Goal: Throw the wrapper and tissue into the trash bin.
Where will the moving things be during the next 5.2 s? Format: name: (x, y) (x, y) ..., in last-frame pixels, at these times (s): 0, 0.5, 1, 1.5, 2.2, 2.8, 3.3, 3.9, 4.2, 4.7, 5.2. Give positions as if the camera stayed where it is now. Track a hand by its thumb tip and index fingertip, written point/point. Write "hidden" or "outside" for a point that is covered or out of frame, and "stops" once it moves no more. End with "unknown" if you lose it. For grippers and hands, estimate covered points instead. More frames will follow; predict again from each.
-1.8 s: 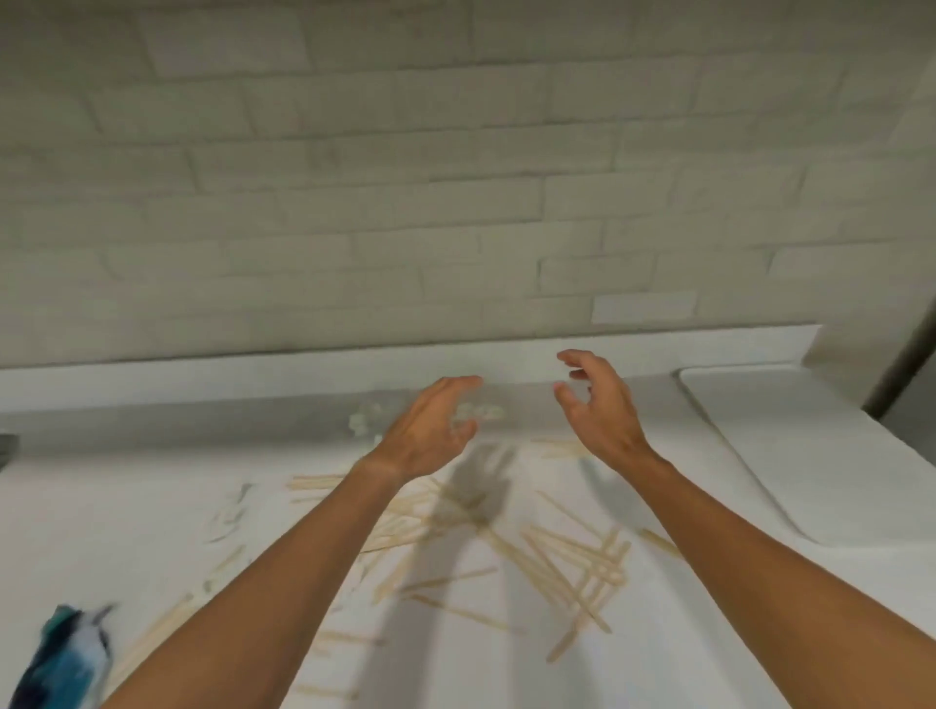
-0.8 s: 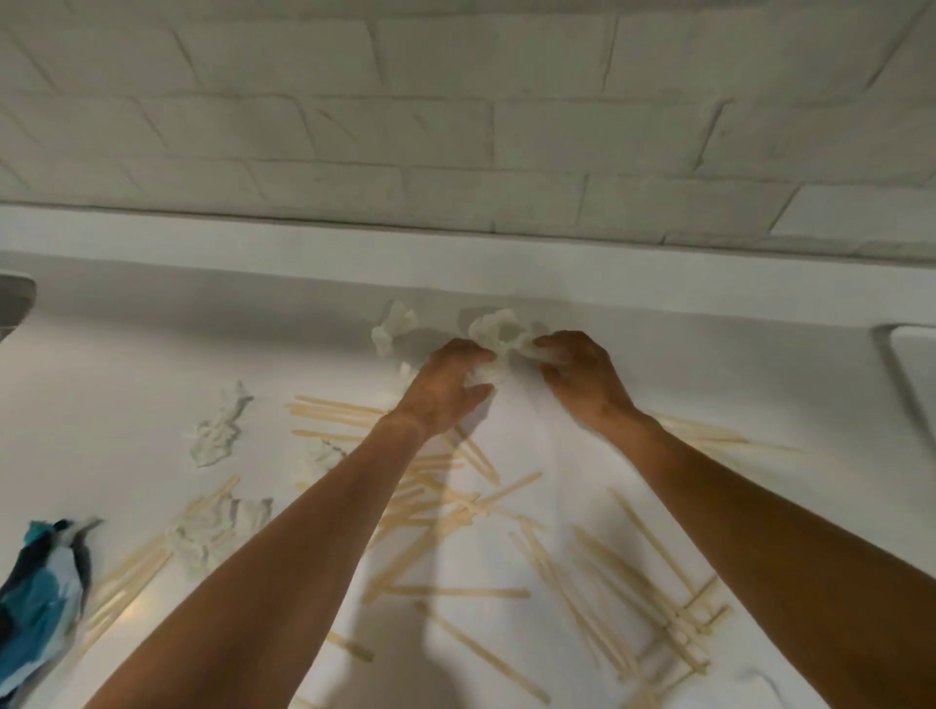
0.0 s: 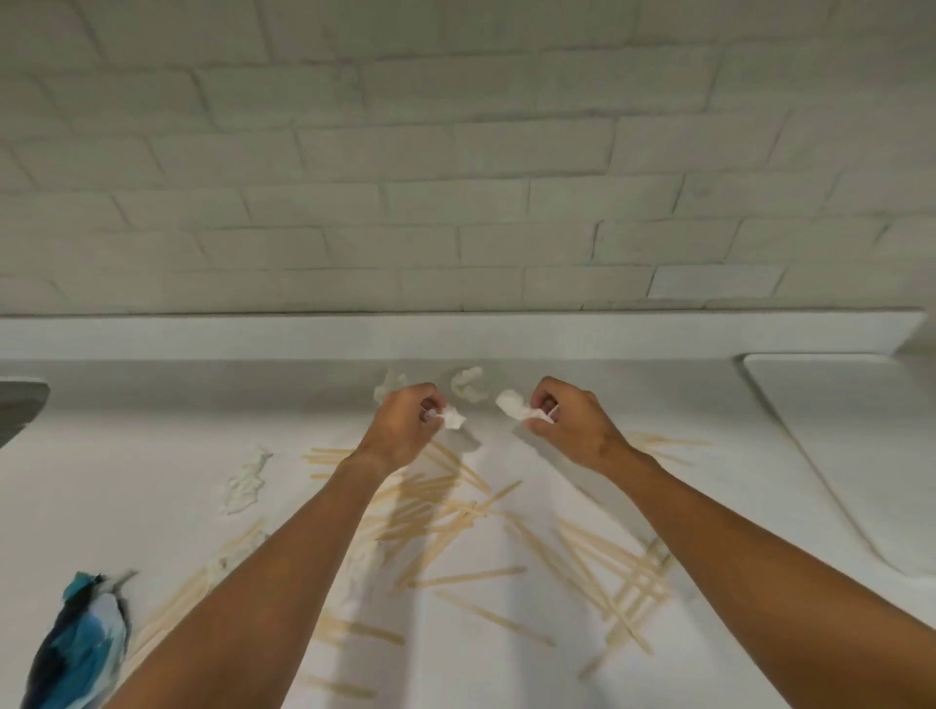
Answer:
crumpled white tissue: (452, 418) (606, 501) outside outside outside hidden hidden hidden hidden hidden hidden
crumpled white tissue: (516, 405) (715, 527) outside outside outside hidden hidden hidden hidden hidden hidden
crumpled white tissue: (468, 383) (468, 383) (468, 383) (468, 383) (468, 383) (468, 383) (468, 383) (468, 383) (468, 383) (471, 385) (466, 403)
left hand: (433, 417)/(443, 414) (595, 499)/(610, 498) outside outside outside outside outside (526, 521)/(525, 477) (428, 461)/(420, 428) (405, 441)/(405, 410) (405, 434)/(413, 425)
right hand: (532, 422)/(537, 413) (731, 539)/(735, 540) outside outside outside outside outside (643, 506)/(640, 466) (547, 423)/(538, 391) (480, 409)/(472, 370) (475, 402)/(460, 404)

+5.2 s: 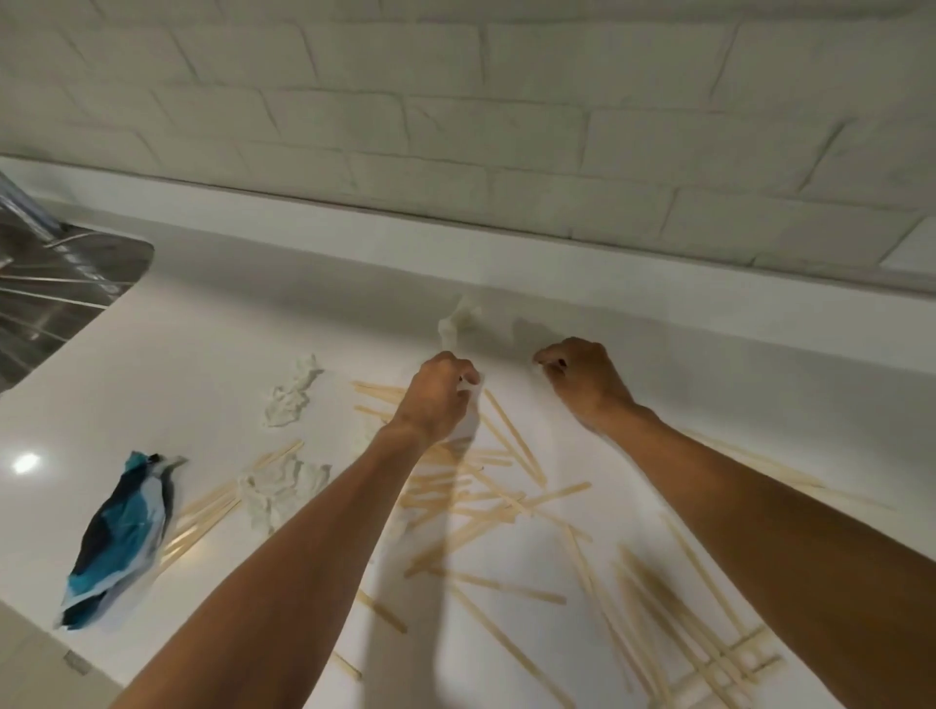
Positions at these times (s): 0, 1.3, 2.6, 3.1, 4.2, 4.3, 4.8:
crumpled white tissue: (468, 383) outside outside hidden hidden hidden hidden
crumpled white tissue: (547, 358) outside outside hidden hidden hidden hidden
left hand: (462, 385)/(475, 376) outside outside outside outside (465, 669)/(486, 619) (364, 440)/(370, 409)
right hand: (556, 364)/(537, 361) outside outside outside outside outside (493, 415)/(492, 381)

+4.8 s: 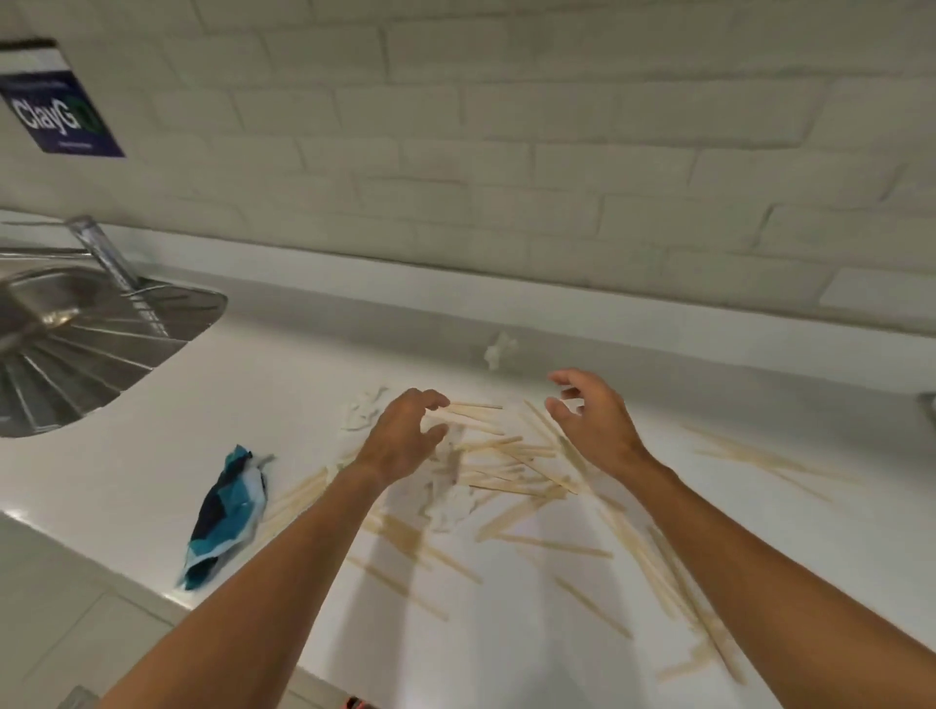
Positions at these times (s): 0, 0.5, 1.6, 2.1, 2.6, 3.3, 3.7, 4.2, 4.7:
crumpled white tissue: (446, 437) (443, 430) (538, 509) outside outside outside outside hidden hidden
crumpled white tissue: (500, 351) (497, 349) (683, 538) outside outside outside outside hidden hidden
left hand: (442, 428)/(446, 405) (443, 436)/(444, 425) (537, 516)/(539, 505) outside outside outside outside outside outside
right hand: (550, 401)/(547, 377) (491, 371)/(488, 343) (680, 559)/(677, 561) outside outside outside outside outside outside

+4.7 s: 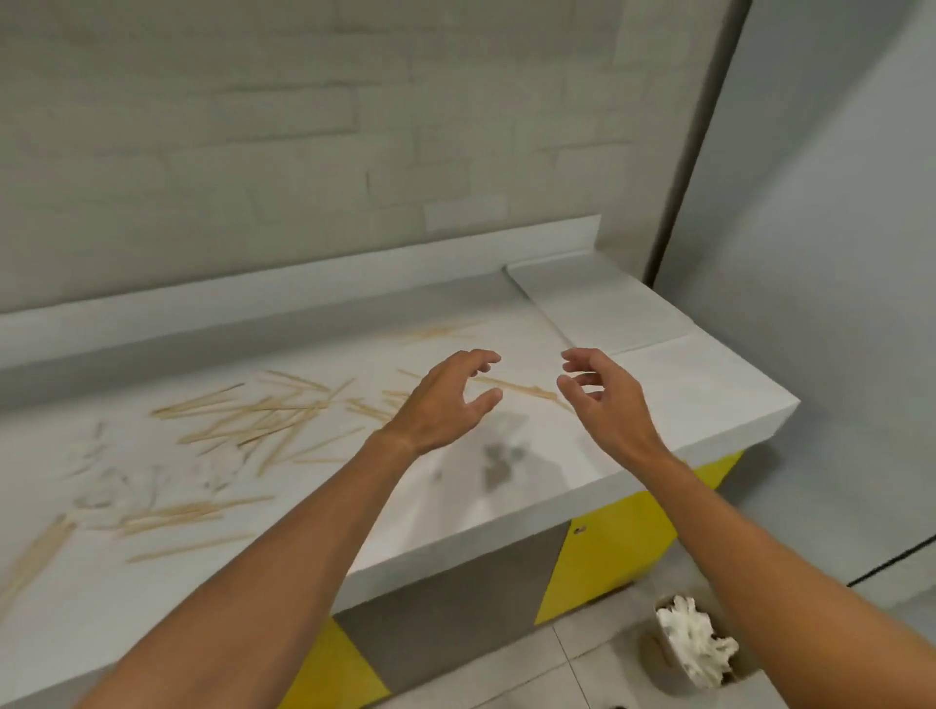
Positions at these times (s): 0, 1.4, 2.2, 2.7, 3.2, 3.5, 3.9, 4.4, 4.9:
crumpled white tissue: (146, 487) (135, 473) (387, 390) (660, 429) (758, 522) (730, 573) (711, 602) hidden hidden
crumpled white tissue: (219, 466) (197, 452) (484, 421) (739, 448) (825, 533) (774, 589) (737, 613) hidden hidden
left hand: (499, 389)/(501, 360) (121, 489)/(117, 478) (378, 407)/(380, 394) (670, 431)/(667, 426) (748, 528)/(754, 522) (724, 576)/(726, 572) (706, 607)/(706, 591) (718, 576)/(712, 560) (691, 471)/(697, 445)
right hand: (564, 378)/(563, 357) (204, 438)/(200, 443) (501, 412)/(497, 409) (759, 441)/(756, 443) (838, 529)/(836, 528) (786, 584)/(788, 586) (754, 615)/(749, 611) (756, 571)/(754, 565) (737, 447)/(734, 437)

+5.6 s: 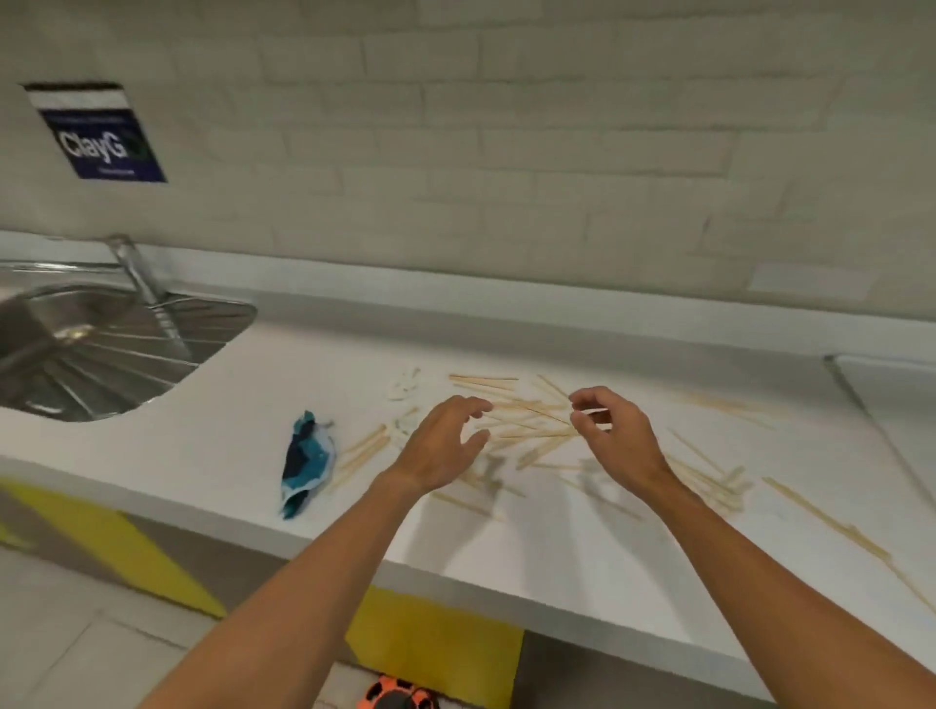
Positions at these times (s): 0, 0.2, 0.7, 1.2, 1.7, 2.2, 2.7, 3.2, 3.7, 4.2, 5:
twisted white tissue: (405, 384) (405, 384) (405, 384) (400, 382) (409, 374) (469, 379) (727, 482) outside outside outside hidden
crumpled white tissue: (405, 427) (405, 427) (405, 427) (409, 398) (438, 364) (533, 376) (848, 530) outside outside outside hidden
left hand: (485, 432)/(491, 408) (402, 416)/(407, 397) (378, 398)/(381, 381) (397, 397)/(397, 385) (397, 386)/(397, 374) (454, 384)/(460, 379) (702, 488)/(715, 488) outside outside outside outside
right hand: (575, 416)/(568, 405) (484, 407)/(477, 396) (407, 421)/(397, 406) (410, 391)/(413, 392) (452, 361)/(462, 363) (548, 376)/(556, 381) (878, 544)/(891, 558) outside outside outside outside

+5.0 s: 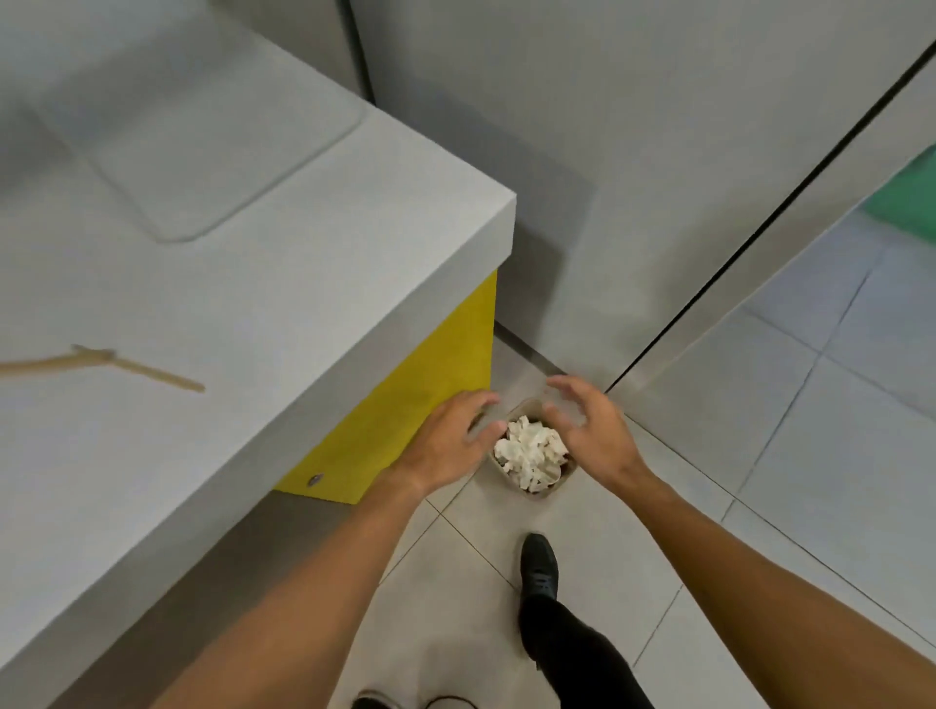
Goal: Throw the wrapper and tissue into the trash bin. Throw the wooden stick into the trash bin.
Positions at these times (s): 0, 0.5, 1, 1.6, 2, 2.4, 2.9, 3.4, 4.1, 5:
bunch of wooden sticks: outside outside outside outside outside outside outside outside (520, 396) (531, 432)
thin wooden stick: hidden hidden hidden hidden hidden (134, 384) (178, 403) (472, 427) (572, 458) hidden
thin wooden stick: hidden hidden hidden hidden hidden hidden outside (296, 629) (444, 630) (444, 630)
left hand: (502, 422)/(499, 397) (96, 469)/(115, 410) outside outside outside outside outside outside (506, 401)/(510, 403) (511, 438)/(511, 431)
right hand: (545, 405)/(546, 380) (295, 371)/(285, 345) outside outside outside outside (189, 403)/(180, 417) (478, 435)/(472, 444) (588, 457)/(578, 456) (556, 443)/(558, 434)

